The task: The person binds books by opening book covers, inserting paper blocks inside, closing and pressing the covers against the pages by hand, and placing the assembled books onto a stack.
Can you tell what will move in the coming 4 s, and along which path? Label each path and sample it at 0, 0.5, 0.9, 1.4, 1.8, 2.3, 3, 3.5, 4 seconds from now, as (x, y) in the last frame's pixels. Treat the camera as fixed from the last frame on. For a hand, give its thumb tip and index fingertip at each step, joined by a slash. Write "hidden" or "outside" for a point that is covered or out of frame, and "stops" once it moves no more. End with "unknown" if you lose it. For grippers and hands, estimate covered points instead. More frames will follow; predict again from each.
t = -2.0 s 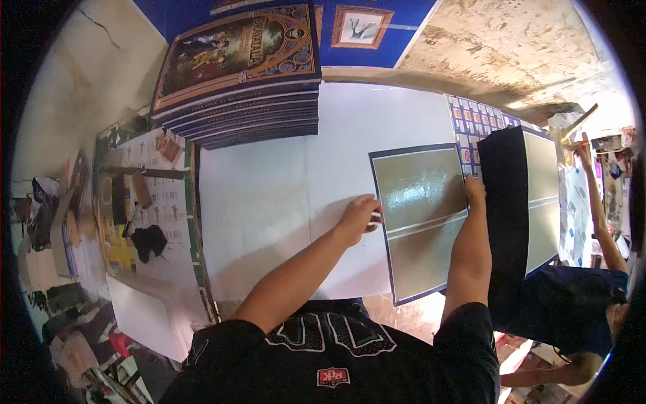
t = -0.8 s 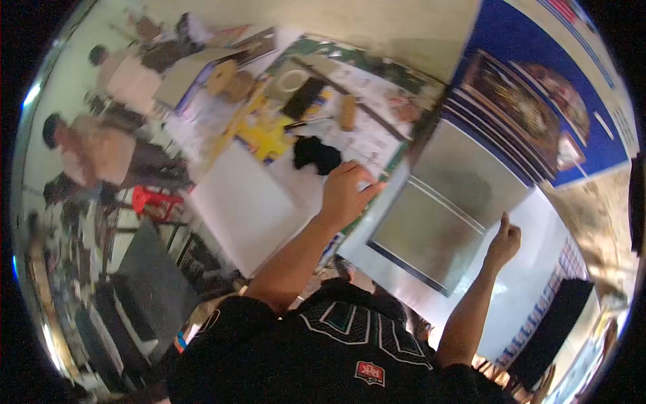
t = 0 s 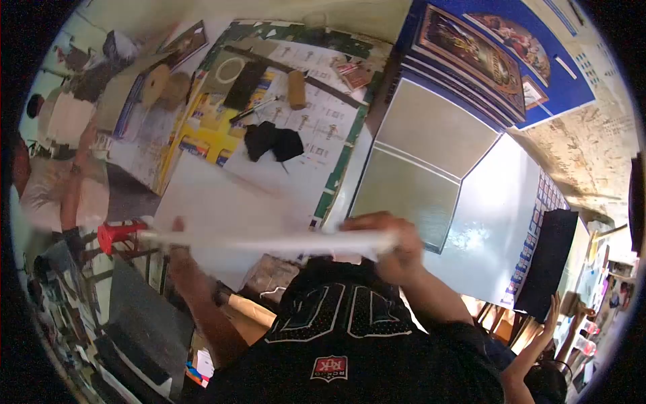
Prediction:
white paper block: (268, 240) (405, 224) (406, 212) (409, 201) (409, 202) (409, 203) stops
left hand: (176, 245)/(174, 235) (364, 192)/(359, 186) (366, 180)/(359, 177) (371, 169)/(364, 165) (372, 167)/(366, 163) (369, 172)/(363, 167) (372, 169)/(368, 163) (367, 175)/(359, 163) (370, 174)/(356, 154)
right hand: (361, 237)/(355, 219) (460, 230)/(463, 223) (457, 216)/(458, 213) (456, 212)/(457, 208) (455, 213)/(456, 209) (456, 212)/(457, 208) (459, 207)/(460, 202) (460, 210)/(462, 205) (461, 208)/(463, 207)

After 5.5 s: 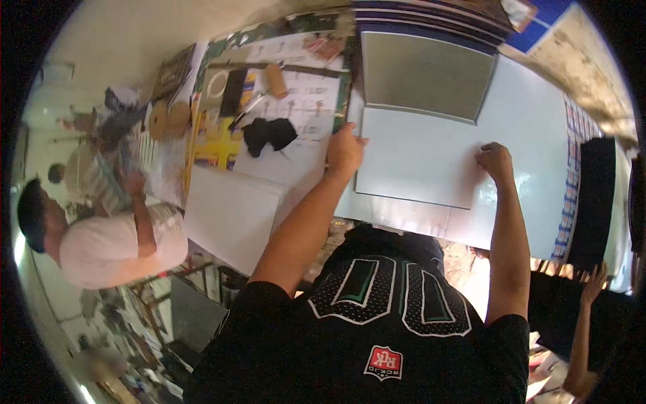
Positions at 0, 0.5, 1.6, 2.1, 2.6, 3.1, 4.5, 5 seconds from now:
navy illustrated hardcover book cover: (422, 103) (422, 103) (424, 103) (475, 167) (478, 166) (479, 164) (433, 176) (435, 175)
white paper block: (418, 158) (416, 160) (420, 155) (427, 190) (431, 192) (430, 192) hidden hidden
left hand: (365, 138)/(353, 124) (354, 133)/(354, 134) (416, 206)/(415, 178) (395, 214)/(405, 198) (394, 217)/(403, 201) (394, 215)/(404, 199) (386, 185)/(381, 167) (394, 182)/(382, 156)
right hand: (478, 152)/(483, 147) (479, 152)/(481, 149) (478, 78)/(484, 72) (553, 214)/(554, 207) (539, 156)/(506, 153) (530, 144)/(495, 146) (400, 198)/(411, 165) (404, 186)/(410, 164)

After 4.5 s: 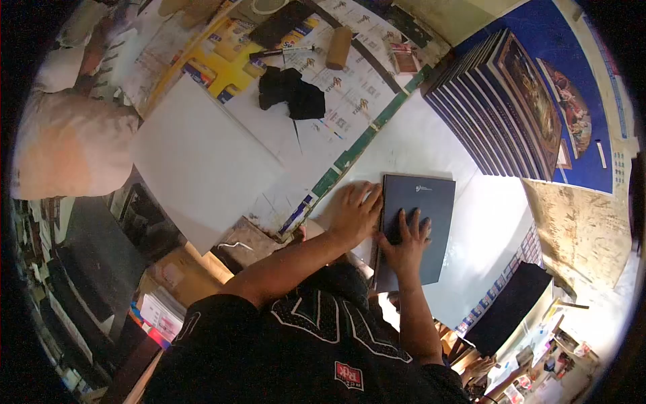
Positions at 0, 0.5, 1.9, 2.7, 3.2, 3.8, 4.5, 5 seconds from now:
navy illustrated hardcover book cover: (416, 230) (418, 230) (412, 261) (452, 243) (487, 217) (534, 109) (548, 107) (545, 102)
left hand: (375, 216)/(379, 197) (383, 217)/(386, 189) (381, 236)/(390, 221) (410, 234)/(410, 213) (433, 206)/(429, 203) (516, 102)/(509, 111) (507, 91)/(495, 59) (529, 17)/(494, 29)
right hand: (378, 232)/(402, 210) (387, 224)/(402, 208) (425, 331)/(447, 307) (500, 266)/(509, 245) (535, 226)/(533, 209) (553, 73)/(556, 63) (545, 181)/(555, 177) (583, 167)/(566, 140)

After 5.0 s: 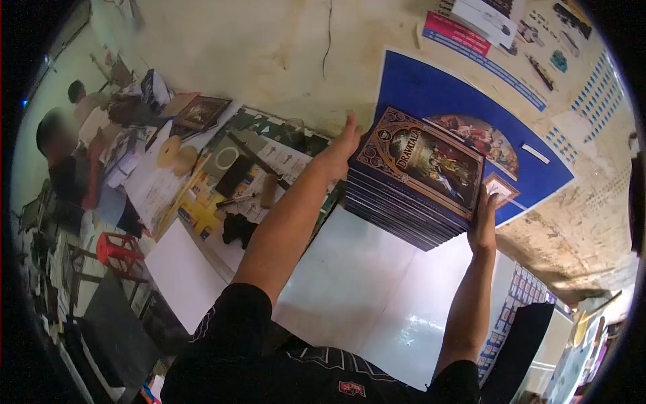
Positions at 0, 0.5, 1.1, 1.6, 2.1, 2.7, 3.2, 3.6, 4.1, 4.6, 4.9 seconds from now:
black cloth: (238, 228) (238, 228) (324, 263) (384, 193) (435, 127) (349, 265) (372, 146) (401, 108) (236, 239) stops
left hand: (353, 105)/(359, 127) (286, 185)/(257, 166) (291, 242)/(317, 243) (381, 197)/(380, 177) (399, 196)/(388, 169) (322, 253)/(347, 246) (279, 301)/(269, 276) (281, 299)/(273, 280) (275, 297)/(269, 281) (272, 300)/(269, 286) (275, 301)/(272, 287)
right hand: (498, 190)/(476, 176) (506, 251)/(497, 244) (310, 284)/(314, 261) (366, 139)/(362, 123) (407, 132)/(406, 121) (332, 283)/(332, 270) (354, 147)/(364, 138) (387, 113)/(396, 116) (227, 248)/(222, 239) (293, 277)/(301, 279) (342, 315)/(346, 317)

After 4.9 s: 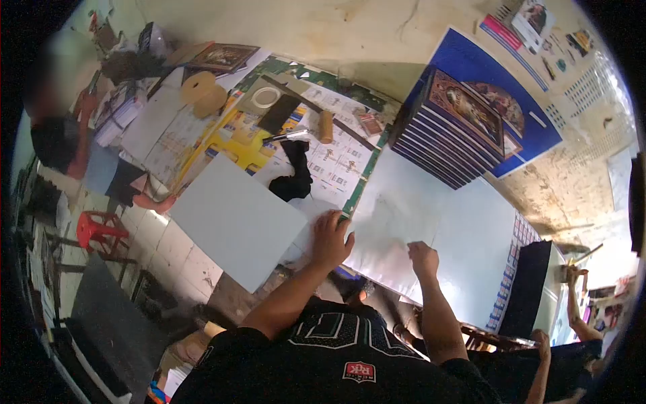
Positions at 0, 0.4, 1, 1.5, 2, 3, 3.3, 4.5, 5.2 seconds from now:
navy hardcover book cover with grey lining: hidden (555, 288) (555, 288) (555, 288) (555, 288) (476, 247) (457, 254) (425, 217) (415, 214)
left hand: (352, 232)/(348, 218) (352, 233)/(350, 213) (353, 235)/(353, 215) (355, 234)/(354, 218) (389, 230)/(386, 217) (426, 220)/(424, 227) (411, 220)/(408, 224) (400, 188)/(390, 176) (347, 207)/(347, 204)
right hand: (413, 240)/(412, 244) (409, 259)/(417, 247) (412, 260)/(421, 250) (408, 275)/(413, 268) (476, 263)/(476, 264) (478, 265)/(474, 266) (466, 267)/(464, 261) (455, 232)/(457, 226) (457, 223)/(455, 230)

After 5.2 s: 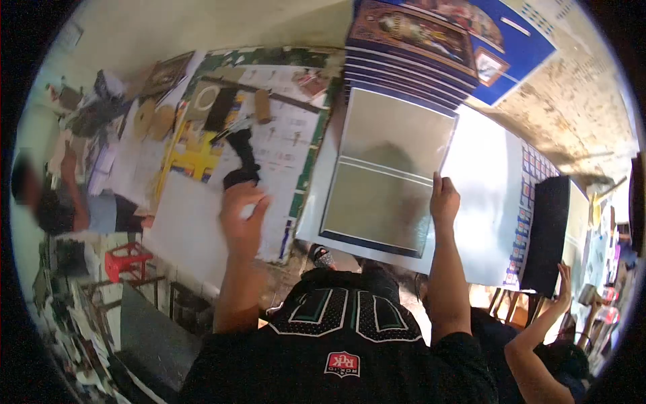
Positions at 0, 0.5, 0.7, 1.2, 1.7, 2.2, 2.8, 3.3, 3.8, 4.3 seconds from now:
white paper block: (187, 227) (204, 232) (221, 249) (373, 216) (397, 197) (385, 204) (383, 200) (383, 198) (385, 199) (385, 205)
left hand: (265, 196)/(260, 195) (144, 309)/(141, 299) (159, 289)/(157, 277) (295, 205)/(294, 195) (339, 192)/(336, 182) (332, 192)/(327, 189) (331, 189)/(327, 184) stops
right hand: (435, 174)/(436, 182) (244, 269)/(217, 254) (260, 277)/(237, 263) (431, 239)/(443, 221) (447, 220)/(449, 215) (435, 216)/(437, 212) (432, 211)/(432, 211) (432, 212)/(433, 211) (432, 212)/(432, 210) (437, 206)/(437, 207)

